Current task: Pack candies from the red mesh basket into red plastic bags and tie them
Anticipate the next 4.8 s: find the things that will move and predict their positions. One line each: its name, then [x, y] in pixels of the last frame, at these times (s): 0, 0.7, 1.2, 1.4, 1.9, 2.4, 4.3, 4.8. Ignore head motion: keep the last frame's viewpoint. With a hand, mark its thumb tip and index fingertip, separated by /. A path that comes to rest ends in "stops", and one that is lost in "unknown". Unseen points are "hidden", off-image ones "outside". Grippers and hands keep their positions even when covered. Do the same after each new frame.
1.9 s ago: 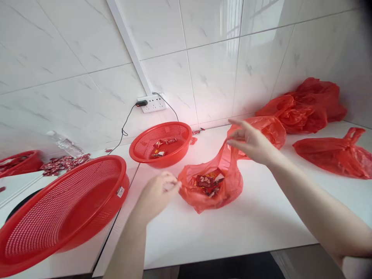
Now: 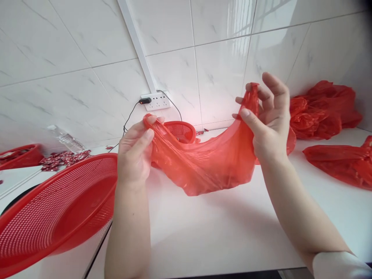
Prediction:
red plastic bag: [203, 164] [196, 181] [197, 186] [201, 185] [205, 181] [205, 178] outside hidden
red plastic bag: [290, 142] [290, 142] [290, 142] [290, 142] [290, 142] [290, 142] [290, 142] [279, 143]
left hand: [154, 130]/[156, 118] [202, 143]/[205, 158] [199, 152]/[205, 151] [190, 168]/[202, 169] [193, 150]/[195, 151] [181, 149]/[192, 148] unknown
right hand: [242, 110]/[259, 76] [210, 148]/[201, 143] [220, 170]/[214, 176] [211, 150]/[205, 150] [211, 140]/[203, 141] [224, 140]/[227, 147] outside [260, 146]/[257, 144]

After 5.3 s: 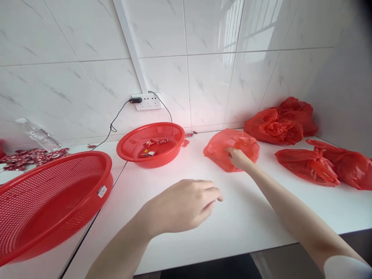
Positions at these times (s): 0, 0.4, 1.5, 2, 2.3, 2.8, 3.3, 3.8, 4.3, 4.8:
red plastic bag: [231, 150] [211, 158] [198, 169] [193, 176] [185, 186] [191, 189] [191, 187] [184, 185] stops
red mesh basket: [151, 144] [151, 144] [151, 144] [151, 144] [151, 144] [151, 144] [151, 144] [152, 144] [150, 140] [175, 132]
small red candy packet: hidden hidden hidden hidden hidden hidden hidden hidden [143, 134] [165, 150]
left hand: [214, 203]/[221, 207] [203, 186]/[213, 191] [186, 183]/[185, 182] [182, 193]/[186, 186] [166, 212]/[173, 188] [179, 195]/[175, 196] [174, 201]/[181, 179] [147, 155]/[163, 161] [156, 169]/[156, 166] [175, 179]/[178, 175]
right hand: [233, 157]/[226, 152] [223, 166]/[211, 161] [232, 150]/[245, 159] [196, 183]/[192, 185] [201, 183]/[203, 179] [215, 194]/[211, 200] [213, 192]/[197, 170] [207, 177]/[203, 175] [202, 165]/[198, 164] [181, 179]/[182, 162]

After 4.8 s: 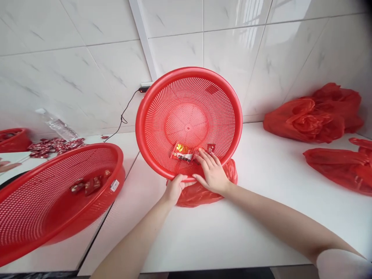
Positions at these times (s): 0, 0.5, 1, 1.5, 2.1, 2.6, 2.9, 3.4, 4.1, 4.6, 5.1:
red mesh basket: [189, 124] [185, 125] [155, 116] [193, 121] [168, 119] [177, 117] [200, 120] [213, 127] [181, 122] [177, 120] [166, 118]
red and yellow snack packet: [183, 150] [183, 150] [183, 150] [183, 150] [183, 150] [183, 150] [183, 150] [199, 160] [206, 152] [203, 159] [202, 165]
small red candy packet: [177, 143] [196, 159] [198, 172] hidden hidden hidden hidden hidden hidden hidden hidden
dark red and white candy packet: [211, 148] [211, 148] [211, 148] [212, 157] [199, 168] [205, 175] stops
left hand: [188, 176]/[191, 172] [185, 173]/[188, 167] [172, 165]/[173, 160] [187, 174]/[190, 165] [173, 166]/[176, 161] [177, 168]/[181, 164] [186, 175]/[189, 167] [189, 178]/[192, 169] [176, 168]/[179, 162] [174, 167]/[177, 163] [169, 165]/[172, 161]
right hand: [194, 176]/[195, 157] [201, 167]/[196, 155] [201, 169]/[197, 164] [192, 183]/[195, 160] [201, 164]/[202, 160] [208, 166]/[201, 168] [196, 178]/[194, 157] [202, 160]/[199, 162] [207, 155]/[203, 153] [207, 155]/[205, 162] [205, 159]/[206, 165]

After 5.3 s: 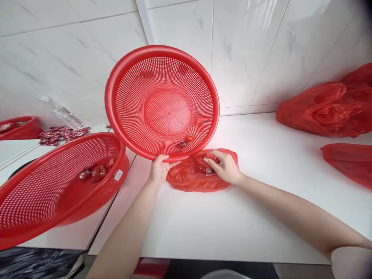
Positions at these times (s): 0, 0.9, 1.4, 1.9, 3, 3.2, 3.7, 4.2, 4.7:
red mesh basket: [163, 105] [179, 103] [189, 115] [167, 111] [170, 111] [171, 111] [163, 107] [198, 99] [236, 89]
red mesh basket: [64, 185] [64, 185] [64, 185] [64, 185] [64, 185] [64, 185] [64, 185] [64, 185] [55, 188]
red and yellow snack packet: [203, 161] hidden hidden [193, 165] stops
small dark wrapped candy: [182, 144] [182, 144] [199, 166] [207, 151] hidden hidden hidden hidden hidden
flat red candy packet: [189, 139] [189, 139] [189, 139] [189, 139] [227, 201] [209, 165] [204, 165] stops
left hand: [169, 155]/[172, 151] [182, 161]/[186, 155] [182, 163]/[186, 157] [170, 156]/[171, 155] [173, 157]/[174, 154] [173, 157]/[175, 153] [170, 156]/[171, 154] [151, 152]/[145, 146] [148, 157]/[137, 152]
right hand: [206, 160]/[205, 163] [201, 172]/[197, 160] [202, 170]/[194, 163] [209, 152]/[205, 159] [222, 196]/[218, 201] [203, 168]/[200, 162] [207, 151]/[209, 151] [221, 139]/[217, 140] [238, 129]/[231, 133]

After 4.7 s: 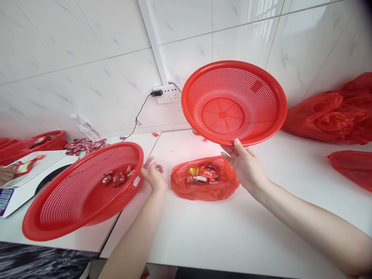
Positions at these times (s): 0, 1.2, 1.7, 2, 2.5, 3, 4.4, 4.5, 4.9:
red plastic bag: [204, 179] [204, 179] [201, 182] [203, 181] [208, 179] [209, 176] [207, 182] [206, 184] [205, 190]
crumpled red plastic bag: [325, 119] [325, 119] [325, 119] [325, 119] [325, 119] [326, 117] [230, 123] stops
red mesh basket: [234, 104] [45, 208] [64, 215] [70, 196] stops
red mesh basket: [86, 188] [166, 140] stops
right hand: [236, 139]/[230, 142] [162, 220]/[150, 226] [103, 230]/[107, 229] [112, 233]/[111, 204] [264, 117]/[265, 111] [279, 126]/[290, 121] [234, 164]/[230, 151] [235, 162]/[227, 153] [236, 138]/[230, 131]

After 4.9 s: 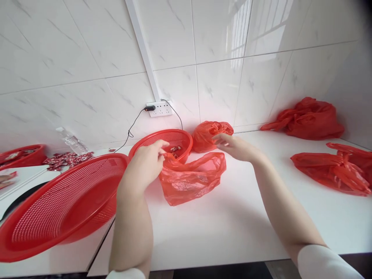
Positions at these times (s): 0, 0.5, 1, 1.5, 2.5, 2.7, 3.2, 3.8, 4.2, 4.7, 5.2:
red plastic bag: [192, 178] [190, 173] [215, 186] [199, 180] [198, 173] [198, 171] [217, 183] [210, 189] [216, 185] [205, 168] [216, 179]
left hand: [163, 158]/[169, 151] [171, 147]/[174, 149] [221, 163]/[217, 170] [207, 148]/[214, 164] [197, 153]/[201, 149] [198, 166]/[204, 166] [201, 157]/[206, 157] [209, 159]/[212, 156] [211, 161]/[219, 163] [194, 154]/[195, 164] [198, 155]/[203, 154]
right hand: [219, 147]/[214, 141] [218, 150]/[210, 133] [210, 153]/[197, 142] [207, 150]/[206, 151] [218, 171]/[212, 174] [216, 158]/[210, 157] [209, 165]/[198, 146] [213, 164]/[210, 164] [220, 142]/[223, 142] [235, 144]/[230, 146] [228, 151]/[226, 149]

